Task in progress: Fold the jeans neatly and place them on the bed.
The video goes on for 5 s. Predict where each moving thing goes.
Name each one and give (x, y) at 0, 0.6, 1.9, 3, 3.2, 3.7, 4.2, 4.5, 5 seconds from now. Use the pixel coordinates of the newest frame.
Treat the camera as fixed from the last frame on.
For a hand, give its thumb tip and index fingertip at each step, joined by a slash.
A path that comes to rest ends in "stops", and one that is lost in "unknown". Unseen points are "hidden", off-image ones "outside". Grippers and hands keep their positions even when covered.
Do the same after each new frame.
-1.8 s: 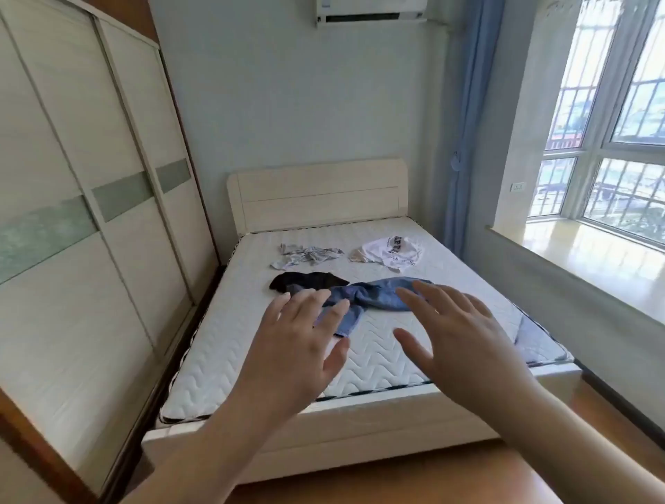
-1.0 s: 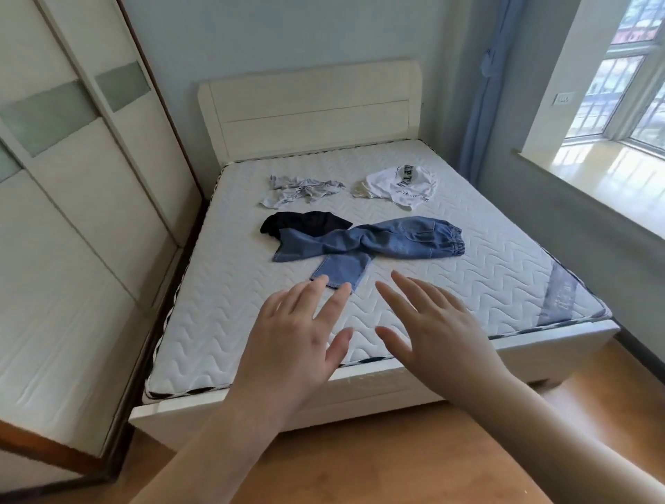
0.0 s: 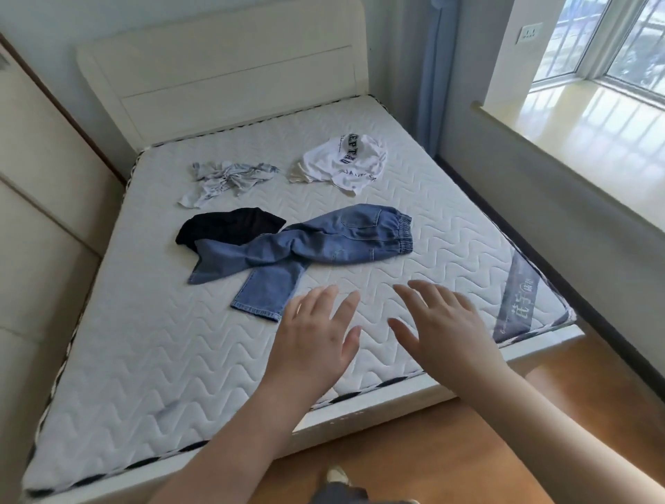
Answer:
blue jeans: (299, 245) (299, 245) (299, 245) (317, 242) (324, 245) (361, 266) (347, 266) (337, 253) (343, 263)
left hand: (354, 326)/(348, 299) (345, 241)/(339, 226) (390, 244)/(390, 230) (389, 241)/(385, 224) (385, 229)/(385, 224) (388, 209)/(393, 208) (334, 222)/(319, 213) (365, 255)/(328, 228) (322, 262)/(321, 249)
right hand: (393, 319)/(401, 289) (374, 252)/(379, 231) (405, 243)/(410, 236) (404, 225)/(399, 227) (420, 226)/(411, 215) (420, 235)/(422, 239) (380, 220)/(376, 227) (370, 213)/(359, 218) (387, 203)/(379, 205)

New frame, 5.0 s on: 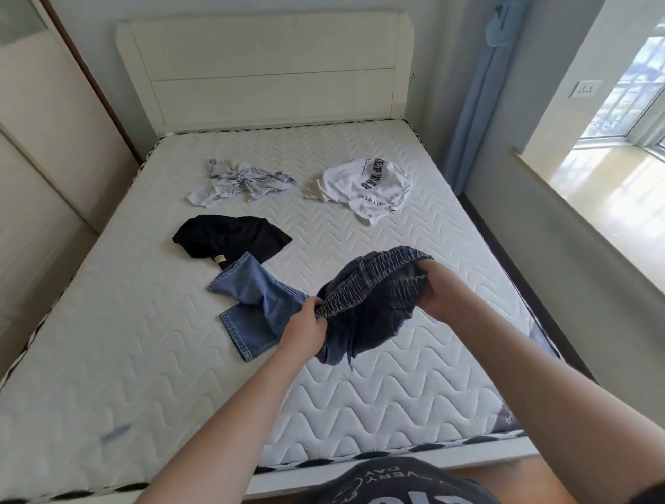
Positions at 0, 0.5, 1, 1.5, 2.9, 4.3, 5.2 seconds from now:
blue jeans: (343, 310) (333, 307) (330, 307) (336, 296) (396, 44) (369, 51) (402, 67)
left hand: (317, 317)/(320, 300) (322, 242)/(315, 221) (332, 241)/(330, 253) (294, 286)/(272, 273) outside outside outside
right hand: (406, 264)/(397, 264) (413, 270)/(422, 247) (397, 308)/(394, 291) (427, 254)/(436, 252) outside outside outside

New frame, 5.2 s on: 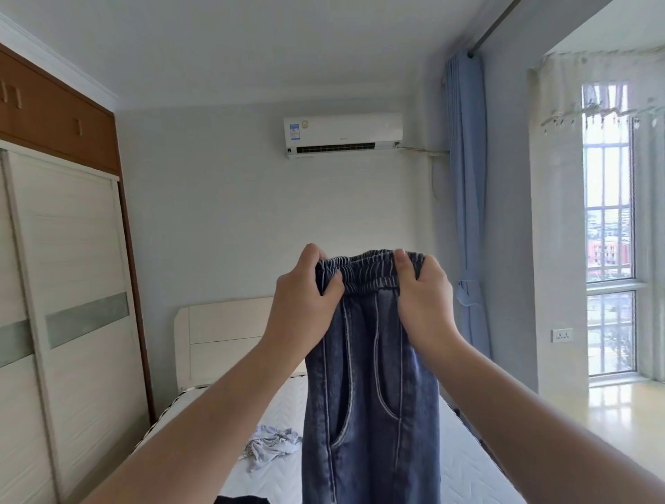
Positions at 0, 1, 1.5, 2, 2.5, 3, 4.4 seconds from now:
blue jeans: (369, 400) (351, 414) (360, 423) (366, 427) (372, 434) (388, 475) (490, 496)
left hand: (337, 272)/(327, 271) (335, 294)/(317, 307) (327, 302)/(316, 308) (329, 339)/(310, 312) (337, 373)/(342, 287) (356, 375)/(352, 363) (356, 437)/(353, 419)
right hand: (402, 247)/(404, 278) (382, 297)/(353, 288) (377, 322)/(365, 337) (379, 330)/(378, 320) (379, 340)/(383, 331) (374, 363)/(379, 354) (544, 420)/(528, 425)

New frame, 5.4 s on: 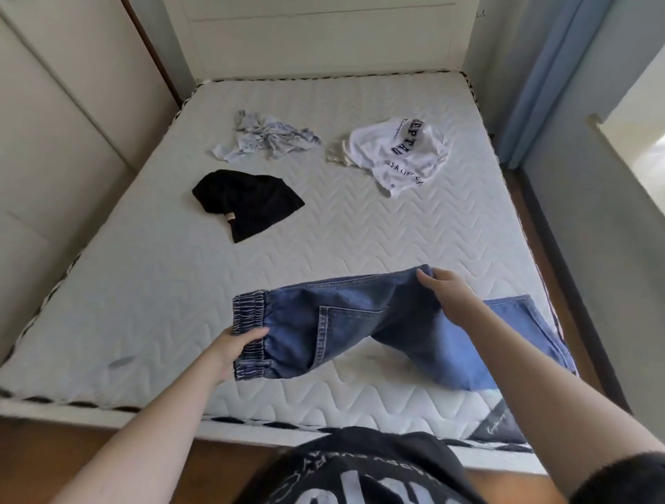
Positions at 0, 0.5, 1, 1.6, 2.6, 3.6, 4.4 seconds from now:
blue jeans: (400, 317) (318, 341) (237, 353) (236, 339) (236, 339) (240, 331) (280, 354)
left hand: (270, 333)/(268, 330) (173, 357)/(177, 355) (91, 364)/(90, 364) (110, 341)/(110, 329) (306, 344)/(316, 328) (363, 327)/(365, 295) (387, 323)/(389, 319)
right hand: (414, 271)/(410, 282) (290, 297)/(292, 306) (196, 298)/(202, 306) (209, 302)/(213, 293) (387, 353)/(398, 342) (366, 354)/(382, 365) (380, 388)/(388, 386)

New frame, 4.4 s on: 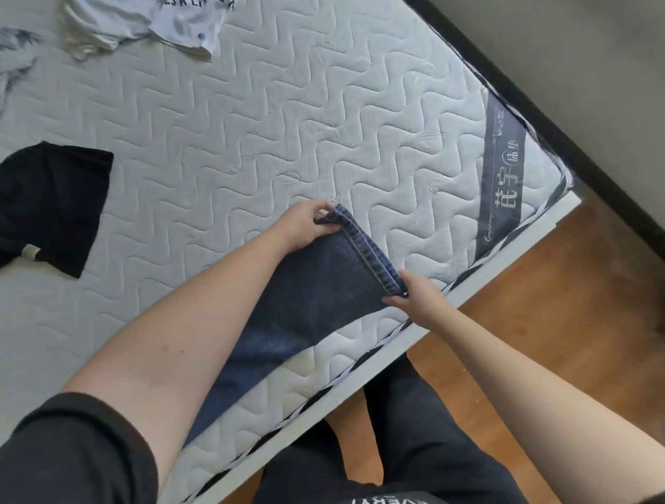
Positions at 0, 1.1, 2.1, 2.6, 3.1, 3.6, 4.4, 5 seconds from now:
blue jeans: (255, 343) (239, 348) (318, 300) (328, 293) (273, 333) (273, 333) (258, 340) (256, 348)
left hand: (340, 229)/(338, 222) (310, 207)/(313, 200) (349, 191)/(344, 180) (362, 177)/(360, 182) (296, 251)/(294, 239) (214, 345)/(205, 319) (157, 333)/(141, 321) (165, 375)/(160, 354)
right hand: (383, 300)/(390, 291) (370, 258)/(373, 252) (413, 235)/(417, 229) (417, 229)/(435, 239) (388, 241)/(391, 219) (265, 312)/(254, 298) (205, 314)/(210, 303) (218, 327)/(185, 313)

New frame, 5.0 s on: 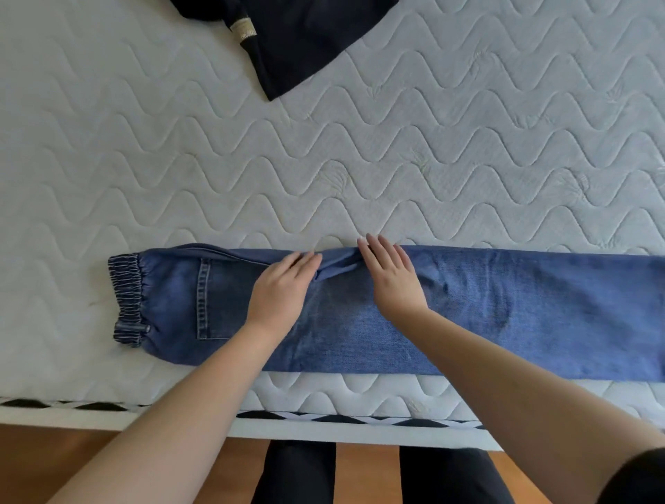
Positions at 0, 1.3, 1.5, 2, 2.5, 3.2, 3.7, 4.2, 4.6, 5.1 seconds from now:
blue jeans: (379, 317) (380, 309) (380, 309) (380, 309) (380, 309) (394, 295) (403, 293) (359, 314) (347, 309) (323, 303)
left hand: (298, 281)/(311, 257) (307, 292)/(289, 258) (307, 289)/(288, 257) (393, 302)/(390, 265) (510, 343)/(537, 302) (502, 349)/(563, 299) (504, 349)/(559, 299) (447, 308)/(469, 276) (325, 306)/(313, 274) (304, 300)/(306, 283)
right hand: (387, 276)/(366, 235) (366, 286)/(383, 251) (390, 281)/(414, 250) (491, 310)/(510, 281) (598, 352)/(627, 330) (657, 314)/outside (660, 326)/outside (597, 321)/(598, 282) (442, 309)/(444, 274) (333, 311)/(343, 281)

